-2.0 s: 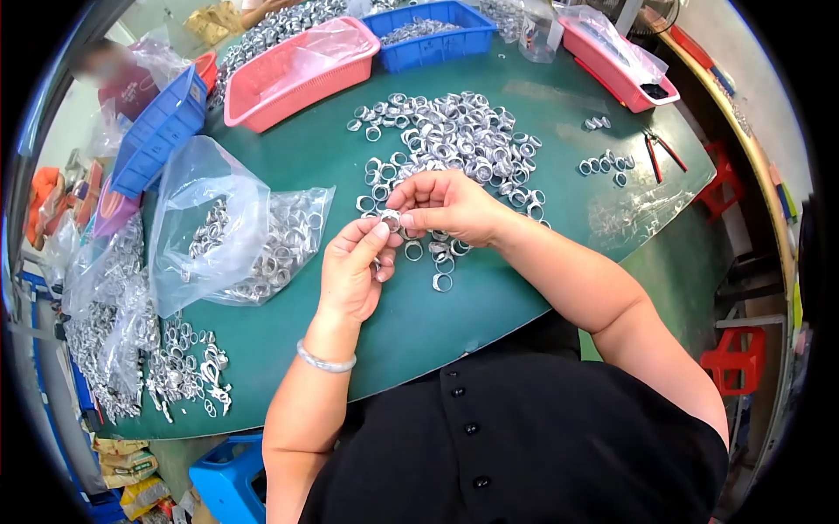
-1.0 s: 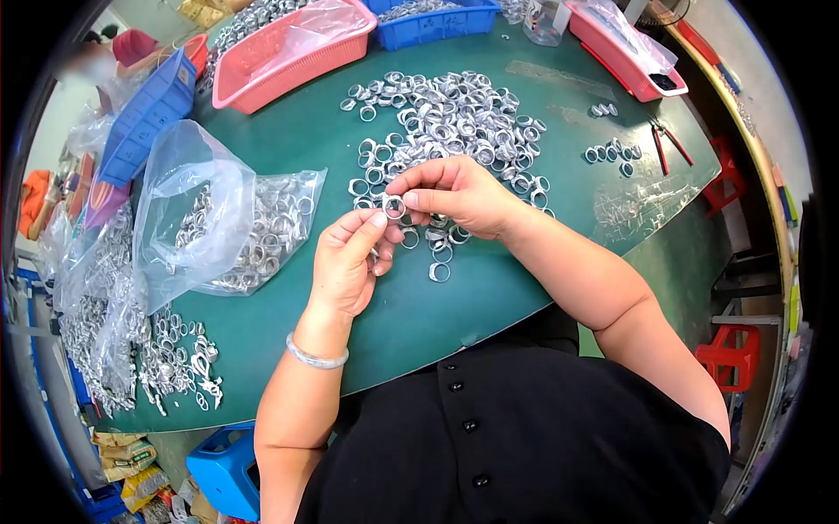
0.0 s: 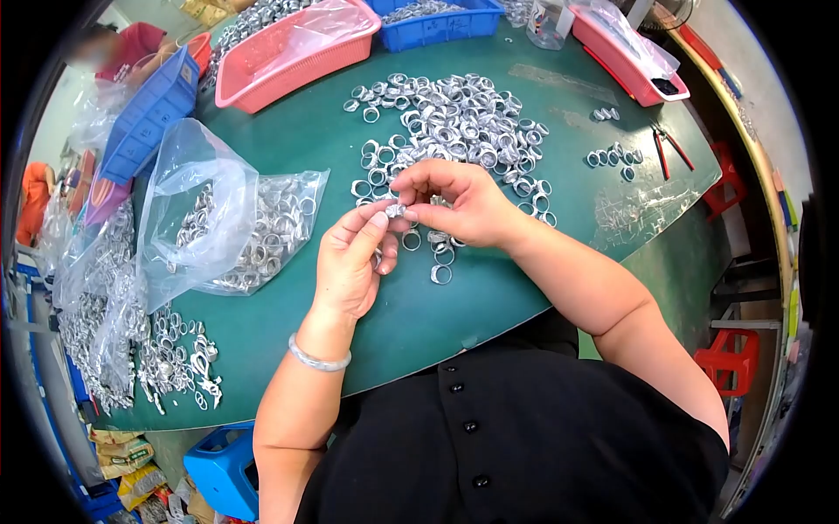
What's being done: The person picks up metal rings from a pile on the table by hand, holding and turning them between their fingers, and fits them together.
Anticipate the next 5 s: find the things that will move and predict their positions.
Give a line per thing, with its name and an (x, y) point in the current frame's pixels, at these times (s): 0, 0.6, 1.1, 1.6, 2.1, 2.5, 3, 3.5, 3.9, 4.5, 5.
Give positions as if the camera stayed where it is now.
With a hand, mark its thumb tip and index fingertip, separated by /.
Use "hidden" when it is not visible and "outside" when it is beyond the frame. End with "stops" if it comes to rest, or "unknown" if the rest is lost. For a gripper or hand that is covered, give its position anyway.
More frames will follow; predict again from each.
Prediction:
silver metal ring: (395, 210) (393, 208) (395, 210) (357, 205) hidden hidden hidden hidden hidden hidden hidden
small handful of silver rings: (376, 257) (369, 247) (362, 240) (351, 245) (368, 252) hidden hidden hidden hidden hidden (375, 254)
left hand: (381, 216)/(393, 202) (388, 222)/(384, 190) (391, 224)/(377, 184) (348, 217)/(355, 188) (370, 214)/(378, 210) (399, 225)/(401, 219) (394, 222)/(401, 224) (393, 220)/(399, 224) (392, 218)/(399, 224) (388, 219)/(398, 225) (376, 213)/(394, 215)
right hand: (413, 214)/(396, 190) (410, 216)/(394, 177) (411, 219)/(390, 179) (416, 229)/(414, 219) (416, 239)/(408, 236) (411, 229)/(408, 224) (407, 231)/(397, 215) (404, 238)/(393, 212) (404, 235)/(392, 211) (401, 238)/(387, 211) (404, 228)/(400, 205)

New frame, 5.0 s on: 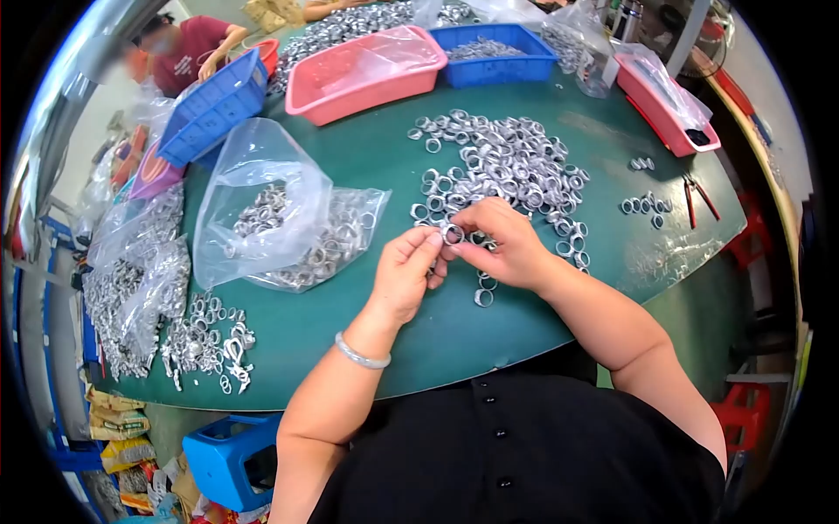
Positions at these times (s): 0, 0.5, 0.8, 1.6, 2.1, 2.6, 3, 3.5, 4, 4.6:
left hand: (437, 234)/(452, 238) (435, 235)/(446, 241) (436, 236)/(447, 242) (438, 232)/(451, 239) (438, 236)/(453, 232) (439, 232)/(450, 232) (433, 232)/(445, 233) (386, 236)/(395, 231) (270, 189)/(270, 189) (487, 352)/(489, 318)
right hand: (460, 250)/(461, 230) (464, 251)/(458, 226) (464, 251)/(458, 225) (465, 251)/(462, 227) (469, 246)/(465, 231) (473, 224)/(463, 217) (476, 30)/(478, 32) (531, 172)/(524, 157) (589, 274)/(589, 251) (589, 282)/(588, 259)

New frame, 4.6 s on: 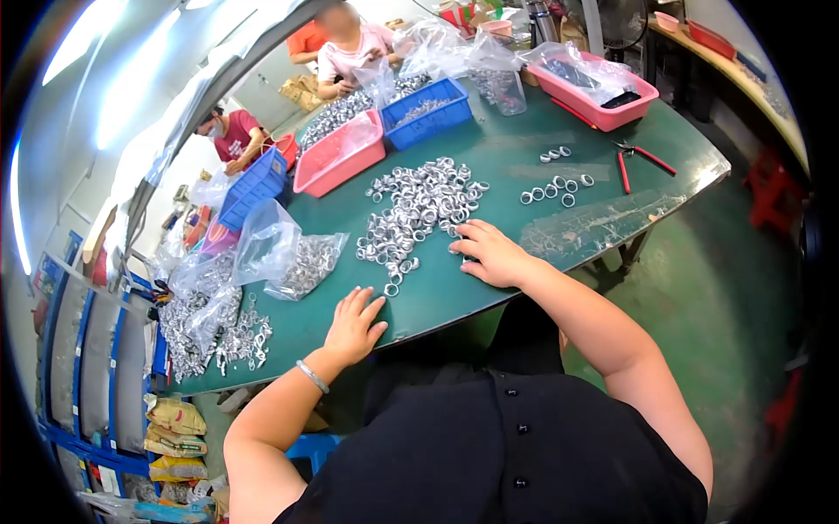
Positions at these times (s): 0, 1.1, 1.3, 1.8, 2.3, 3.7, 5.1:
left hand: (382, 323)/(380, 298) (294, 348)/(297, 338) (308, 396)/(316, 398) (351, 342)/(353, 337) (355, 350)/(358, 339) (352, 343)/(350, 336) (343, 425)/(353, 424)
right hand: (467, 267)/(456, 248) (464, 247)/(465, 214) (552, 269)/(557, 260) (523, 302)/(524, 294) (526, 298)/(528, 291) (523, 284)/(515, 267) (495, 396)/(492, 397)

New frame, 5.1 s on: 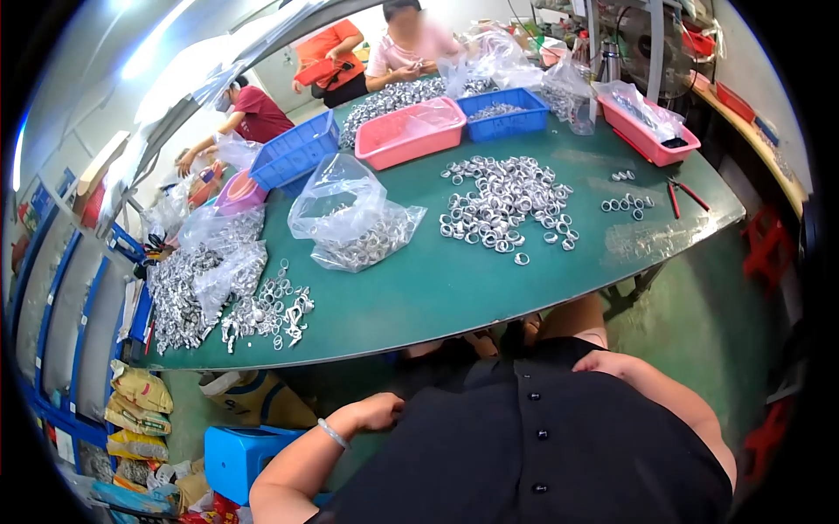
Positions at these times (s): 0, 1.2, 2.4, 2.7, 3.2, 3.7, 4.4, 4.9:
silver metal ring: (522, 259) (522, 259) (522, 259) (522, 259) (522, 259) (522, 259) (521, 259) (483, 224)
left hand: (400, 421)/(410, 419) (414, 409)/(410, 395) (382, 438)/(383, 433) (376, 394)/(378, 391) (380, 398)/(380, 392) (389, 390)/(388, 384) (440, 321)/(443, 314) (475, 235)/(479, 232)
right hand: (576, 382)/(570, 385) (583, 335)/(584, 325) (568, 348)/(568, 337) (570, 409)/(571, 401) (591, 423)/(591, 416) (615, 361)/(610, 354) (524, 268)/(519, 252) (489, 223)/(484, 213)

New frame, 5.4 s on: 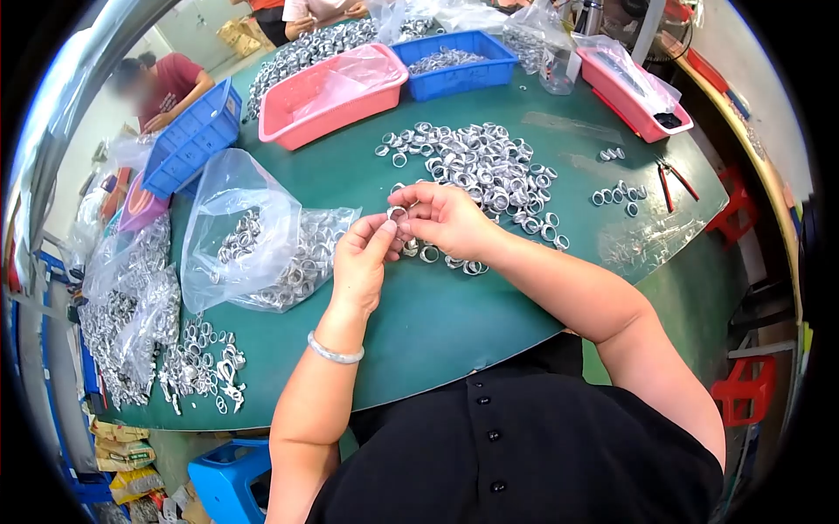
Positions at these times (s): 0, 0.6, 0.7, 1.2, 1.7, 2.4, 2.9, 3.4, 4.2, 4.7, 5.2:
silver metal ring: (397, 215) (407, 230) (408, 231) (405, 236) (407, 230) (412, 235) hidden hidden hidden hidden hidden
left hand: (389, 224)/(397, 220) (399, 233)/(405, 232) (399, 235)/(406, 233) (401, 238)/(409, 236) (400, 237)/(407, 236) (408, 239)/(412, 245) (406, 242)/(408, 247) (409, 246)/(412, 248) (406, 239)/(416, 241) stops
right hand: (404, 227)/(392, 204) (418, 235)/(407, 216) (418, 237)/(408, 218) (418, 244)/(411, 226) (419, 233)/(407, 221) (421, 230)/(413, 225) (442, 82)/(444, 75) (434, 205)/(433, 195) (434, 229)/(432, 223) (428, 236)/(419, 213) (432, 222)/(423, 212)

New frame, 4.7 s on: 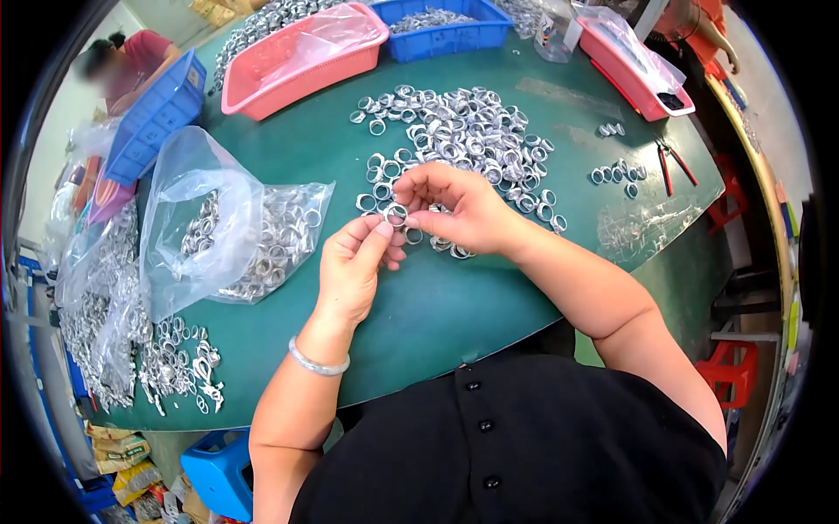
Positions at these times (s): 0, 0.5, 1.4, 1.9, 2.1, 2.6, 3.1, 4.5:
silver metal ring: (395, 215) (399, 217) (397, 220) (396, 227) (395, 227) (395, 225) (401, 191) hidden
right hand: (412, 219)/(401, 192) (417, 203)/(406, 190) (413, 227)/(398, 208) (410, 232)/(395, 218) (408, 233)/(395, 217) (408, 242)/(394, 218) (411, 201)/(397, 179) (415, 13)/(416, 16)

